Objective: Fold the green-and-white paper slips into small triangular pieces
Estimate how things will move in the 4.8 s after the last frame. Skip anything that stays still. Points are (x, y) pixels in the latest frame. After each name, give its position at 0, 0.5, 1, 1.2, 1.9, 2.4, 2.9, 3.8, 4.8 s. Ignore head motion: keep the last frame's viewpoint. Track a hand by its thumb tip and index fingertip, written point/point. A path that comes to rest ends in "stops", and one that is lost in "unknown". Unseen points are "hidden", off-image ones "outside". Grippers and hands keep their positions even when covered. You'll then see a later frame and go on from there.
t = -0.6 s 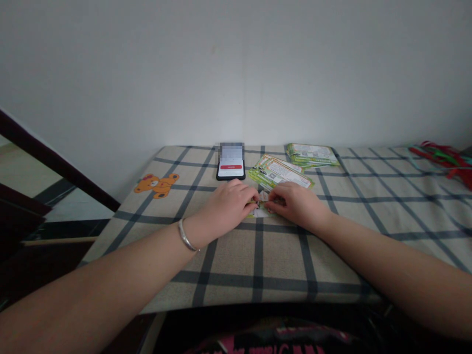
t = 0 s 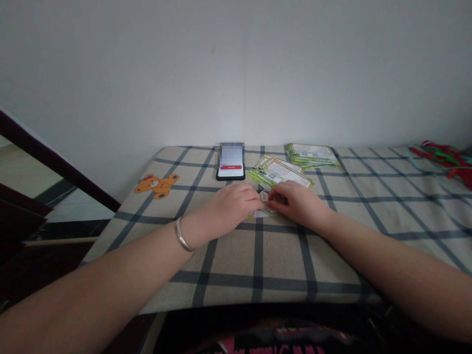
left hand: (255, 211)/(261, 210) (255, 210)/(259, 211) (253, 210)/(256, 211) (252, 209)/(258, 211) (245, 208)/(251, 213) (242, 207)/(248, 214) (238, 205)/(246, 213) (256, 213)/(260, 196) (255, 206)/(265, 187)
right hand: (270, 203)/(272, 203) (271, 207)/(265, 213) (275, 207)/(271, 215) (278, 207)/(271, 213) (295, 203)/(284, 215) (301, 202)/(287, 214) (299, 201)/(288, 214) (277, 208)/(270, 204) (275, 205)/(276, 203)

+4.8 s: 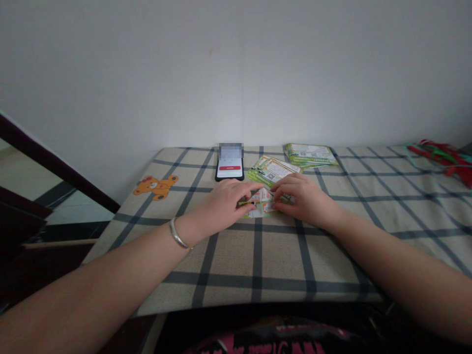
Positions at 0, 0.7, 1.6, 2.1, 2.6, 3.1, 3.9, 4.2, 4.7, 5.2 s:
folded green-and-white paper slip: (262, 203) (262, 208) (260, 211) (262, 217) (262, 216) (261, 209) (262, 205) stops
left hand: (253, 206)/(263, 188) (252, 203)/(254, 206) (255, 221)/(254, 210) (250, 211)/(260, 213) (249, 213)/(253, 215) (249, 210)/(253, 209) (255, 215)/(252, 213) (255, 212)/(248, 213) (254, 209)/(250, 209) (254, 210)/(249, 209)
right hand: (273, 205)/(275, 203) (278, 206)/(273, 207) (274, 214)/(270, 215) (277, 217)/(264, 205) (273, 214)/(265, 204) (274, 216)/(275, 208) (271, 210)/(275, 214) (271, 208)/(272, 212) (267, 206)/(271, 206) (267, 206)/(272, 206)

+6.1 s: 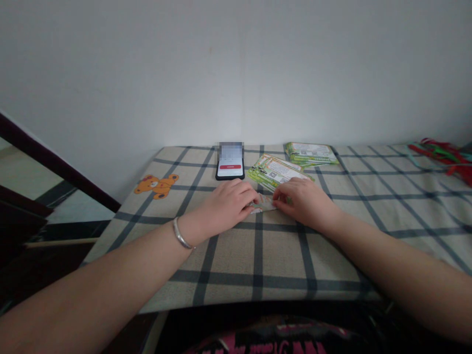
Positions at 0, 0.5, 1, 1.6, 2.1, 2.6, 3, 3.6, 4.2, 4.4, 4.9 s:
left hand: (255, 209)/(256, 203) (254, 210)/(262, 212) (257, 213)/(260, 213) (249, 213)/(255, 216) (243, 212)/(246, 220) (238, 211)/(242, 222) (242, 210)/(242, 217) (252, 213)/(252, 205) (255, 209)/(256, 195) (256, 211)/(256, 192) (255, 210)/(255, 197)
right hand: (275, 201)/(275, 202) (277, 205)/(269, 210) (276, 210)/(269, 215) (282, 207)/(279, 215) (293, 207)/(287, 215) (296, 205)/(290, 214) (292, 204)/(291, 212) (278, 210)/(272, 203) (273, 207)/(268, 202) (273, 207)/(267, 204) (272, 206)/(264, 200)

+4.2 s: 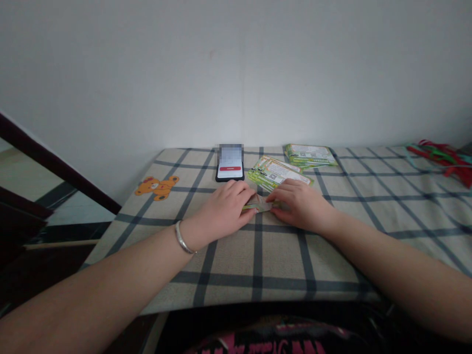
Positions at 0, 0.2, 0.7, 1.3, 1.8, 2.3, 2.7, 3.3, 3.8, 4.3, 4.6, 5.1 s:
folded green-and-white paper slip: (259, 205) (257, 205) (257, 204) (259, 203) (263, 197) (266, 195) (263, 195) (261, 197) (265, 197) stops
left hand: (255, 211)/(256, 196) (256, 212)/(256, 194) (255, 212)/(255, 198) (258, 208)/(256, 202) (259, 202)/(256, 198) (259, 202)/(259, 199) (259, 201)/(256, 200) (260, 203)/(256, 203) (258, 204)/(256, 209) stops
right hand: (273, 209)/(268, 203) (273, 209)/(267, 205) (272, 208)/(264, 201) (272, 204)/(269, 205) (273, 199)/(274, 196) (274, 197)/(275, 197) (276, 196)/(275, 196) (274, 200)/(269, 197) (273, 200)/(271, 201) (273, 200)/(272, 197) (272, 200)/(267, 200) (271, 199)/(278, 196)

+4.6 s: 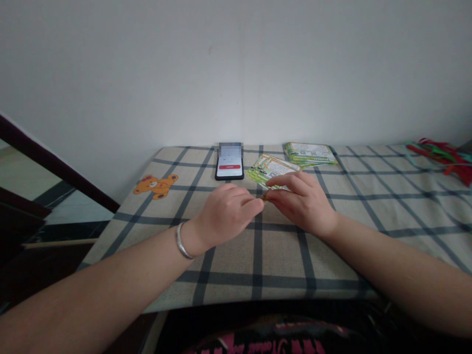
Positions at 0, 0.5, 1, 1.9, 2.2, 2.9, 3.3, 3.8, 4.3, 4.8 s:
folded green-and-white paper slip: (263, 196) (265, 196) (264, 196) (267, 200) (261, 195) (262, 189) (261, 186) (255, 198) stops
left hand: (257, 204)/(255, 209) (257, 202)/(252, 207) (259, 202)/(258, 195) (259, 204)/(254, 205) (257, 200)/(253, 198) (253, 194)/(249, 198) (252, 195)/(250, 183) (255, 197)/(259, 195) stops
right hand: (271, 198)/(266, 199) (271, 197)/(277, 195) (271, 196)/(269, 197) (279, 203)/(277, 204) (280, 198)/(278, 200) (281, 187)/(279, 193) (281, 187)/(279, 183) (272, 203)/(261, 196) (273, 203)/(261, 196) (268, 207)/(264, 202)

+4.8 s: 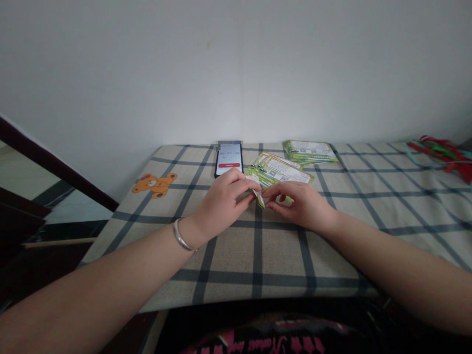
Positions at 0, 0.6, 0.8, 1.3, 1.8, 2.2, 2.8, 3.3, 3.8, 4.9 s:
left hand: (252, 194)/(260, 191) (254, 198)/(257, 198) (256, 197)/(255, 198) (259, 200)/(256, 197) (256, 198)/(255, 195) (260, 197)/(256, 194) (255, 200)/(255, 196) (259, 201)/(256, 200) (257, 200)/(253, 200) (259, 200)/(250, 204)
right hand: (268, 205)/(264, 200) (268, 206)/(273, 206) (270, 202)/(271, 203) (272, 194)/(274, 195) (275, 193)/(274, 194) (274, 193)/(267, 191) (271, 195)/(267, 194) (272, 196)/(270, 199) (271, 197)/(270, 197) (271, 195)/(275, 194)

